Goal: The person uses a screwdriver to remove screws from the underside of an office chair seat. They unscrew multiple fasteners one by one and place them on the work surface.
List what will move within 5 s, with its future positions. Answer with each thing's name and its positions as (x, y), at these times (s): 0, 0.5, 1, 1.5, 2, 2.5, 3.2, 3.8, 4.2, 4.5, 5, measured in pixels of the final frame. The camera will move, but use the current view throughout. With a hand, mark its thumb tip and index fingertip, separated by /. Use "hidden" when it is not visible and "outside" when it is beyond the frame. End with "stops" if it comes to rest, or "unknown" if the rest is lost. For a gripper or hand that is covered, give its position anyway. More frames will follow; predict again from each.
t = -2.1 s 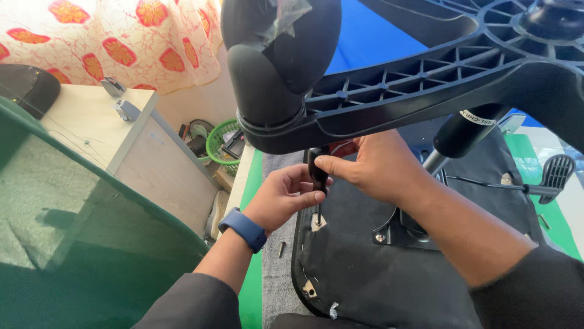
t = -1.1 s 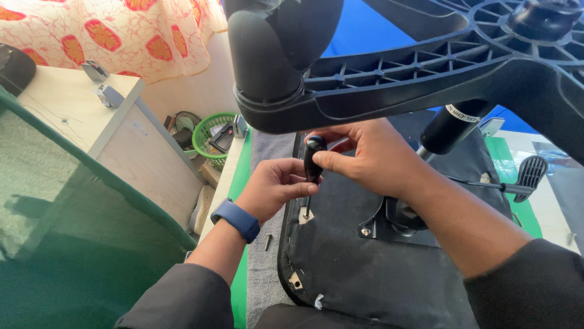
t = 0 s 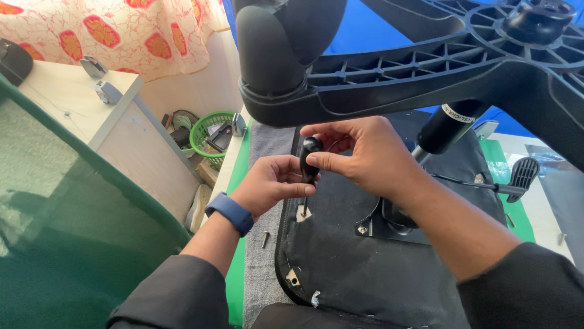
black-handled screwdriver: (308, 170) (310, 171) (313, 169) (314, 166) (314, 166) (317, 166) (322, 174) stops
left hand: (310, 190)/(313, 173) (308, 187)/(316, 171) (310, 186)/(313, 170) (308, 183)/(314, 164) (315, 186)/(315, 164) (314, 188)/(318, 174) (316, 194)/(318, 174) (321, 197)/(318, 175) (318, 199)/(324, 183) (318, 200)/(326, 182) (314, 195)/(319, 174)
right hand: (311, 159)/(307, 132) (313, 157)/(306, 134) (318, 155)/(308, 130) (318, 151)/(308, 125) (315, 154)/(320, 133) (321, 163)/(316, 132) (321, 166)/(320, 144) (327, 173)/(331, 147) (325, 180)/(329, 155) (331, 174)/(319, 150) (336, 166)/(320, 149)

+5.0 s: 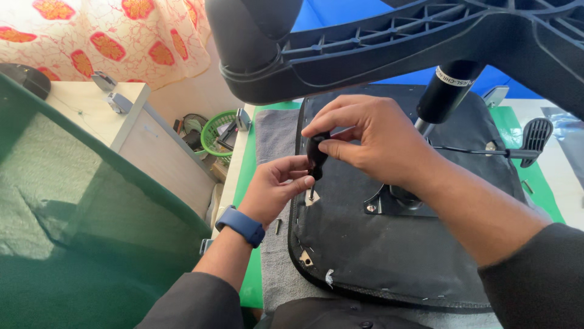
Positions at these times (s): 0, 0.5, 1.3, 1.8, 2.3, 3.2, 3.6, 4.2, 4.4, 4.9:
black-handled screwdriver: (316, 163) (310, 161) (307, 158) (308, 156) (311, 156) (310, 158) (311, 164) (322, 164) (322, 162) (333, 158)
left hand: (311, 182)/(314, 161) (314, 180)/(316, 165) (311, 177)/(314, 159) (308, 177)/(312, 157) (307, 176)/(311, 157) (315, 181)/(318, 163) (311, 206)/(306, 198) (316, 209)/(317, 198) stops
right hand: (323, 148)/(305, 133) (312, 160)/(302, 131) (311, 153)/(298, 125) (310, 145)/(298, 122) (310, 143)/(300, 114) (317, 149)/(296, 122) (316, 156)/(293, 133) (318, 169)/(305, 142) (318, 165)/(304, 134) (330, 159)/(325, 123)

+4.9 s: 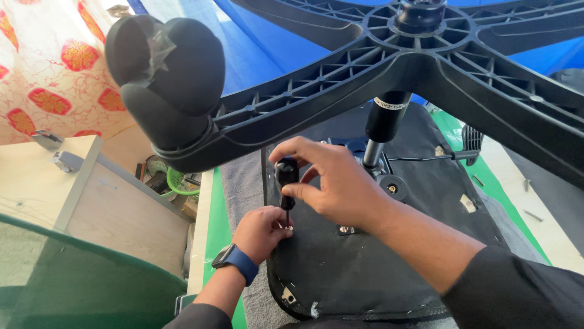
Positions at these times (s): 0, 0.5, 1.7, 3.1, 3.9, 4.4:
black-handled screwdriver: (287, 189) (308, 193) (309, 161) hidden (275, 150) (276, 152)
silver screw: (288, 228) hidden (246, 250) stops
left hand: (288, 233)/(286, 226) (257, 218)/(258, 209) (238, 251)/(247, 240) (273, 195)/(270, 170) (262, 176)/(261, 153) (281, 183)/(271, 152)
right hand: (285, 190)/(275, 158) (337, 178)/(345, 166) (317, 138)/(316, 127) (291, 135)/(286, 135) (285, 128)/(280, 128) (284, 136)/(279, 133)

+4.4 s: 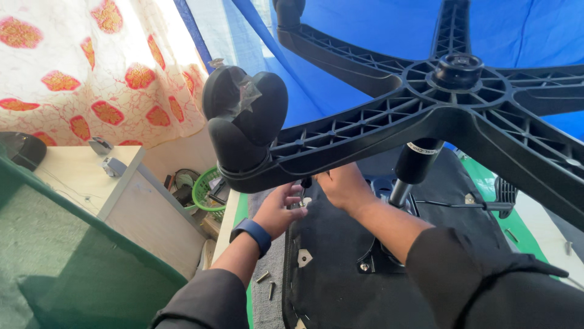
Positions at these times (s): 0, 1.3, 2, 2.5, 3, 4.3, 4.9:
black-handled screwdriver: (306, 184) (318, 222) (323, 224) (319, 223) (322, 224) (304, 168) (296, 167)
black five-leg wheeled chair base: (454, 88) (454, 88) (459, 84) (459, 84) (441, 96) stops
left hand: (305, 212)/(299, 180) (301, 242)/(298, 201) (271, 181)/(288, 155) (315, 221)/(332, 205) (276, 169)/(274, 120) (291, 207)/(298, 185) (292, 203)/(302, 197)
right hand: (315, 169)/(311, 166) (317, 237)/(311, 210) (320, 239)/(314, 213) (317, 235)/(320, 215) (322, 238)/(315, 213) (304, 158)/(313, 148) (291, 158)/(305, 144)

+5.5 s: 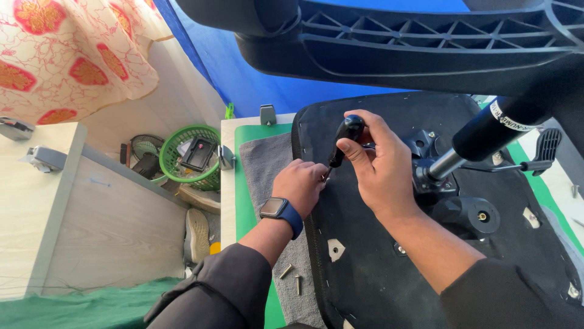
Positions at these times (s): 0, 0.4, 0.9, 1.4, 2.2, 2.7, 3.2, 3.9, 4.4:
silver screw: (324, 179) (325, 179) (325, 180) (322, 183) (315, 187) (324, 182) (319, 182) stops
left hand: (323, 182)/(324, 177) (322, 179)/(321, 178) (323, 184)/(323, 182) (327, 182)/(328, 178) (341, 148)/(350, 138) (327, 195)/(324, 183) (322, 186)/(316, 182) (312, 181)/(318, 177) (306, 186)/(316, 178)
right hand: (335, 143)/(348, 115) (319, 150)/(328, 119) (333, 151)/(339, 121) (335, 144)/(343, 115) (364, 136)/(353, 116) (344, 150)/(342, 127) (340, 146)/(337, 124) (340, 146)/(341, 119) (352, 140)/(349, 105)

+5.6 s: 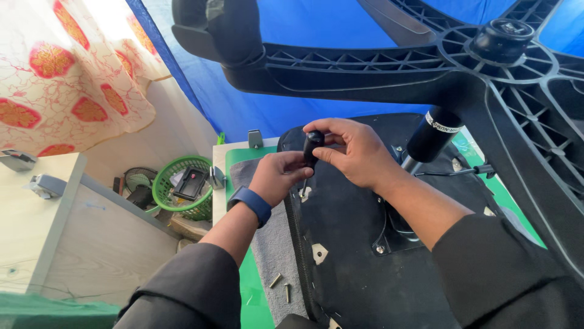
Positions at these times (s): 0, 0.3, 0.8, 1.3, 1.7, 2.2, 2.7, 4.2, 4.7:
left hand: (310, 173)/(310, 159) (311, 177)/(304, 165) (307, 169)/(306, 150) (311, 172)/(315, 151) (312, 173)/(308, 146) (315, 177)/(304, 159) (313, 176)/(304, 158) (312, 177)/(306, 161) (316, 171)/(312, 152)
right hand: (314, 153)/(305, 129) (309, 152)/(303, 130) (310, 151)/(297, 127) (318, 147)/(300, 133) (315, 140)/(307, 119) (308, 144)/(313, 129) (312, 141)/(301, 120) (306, 144)/(304, 129) (307, 144)/(310, 127)

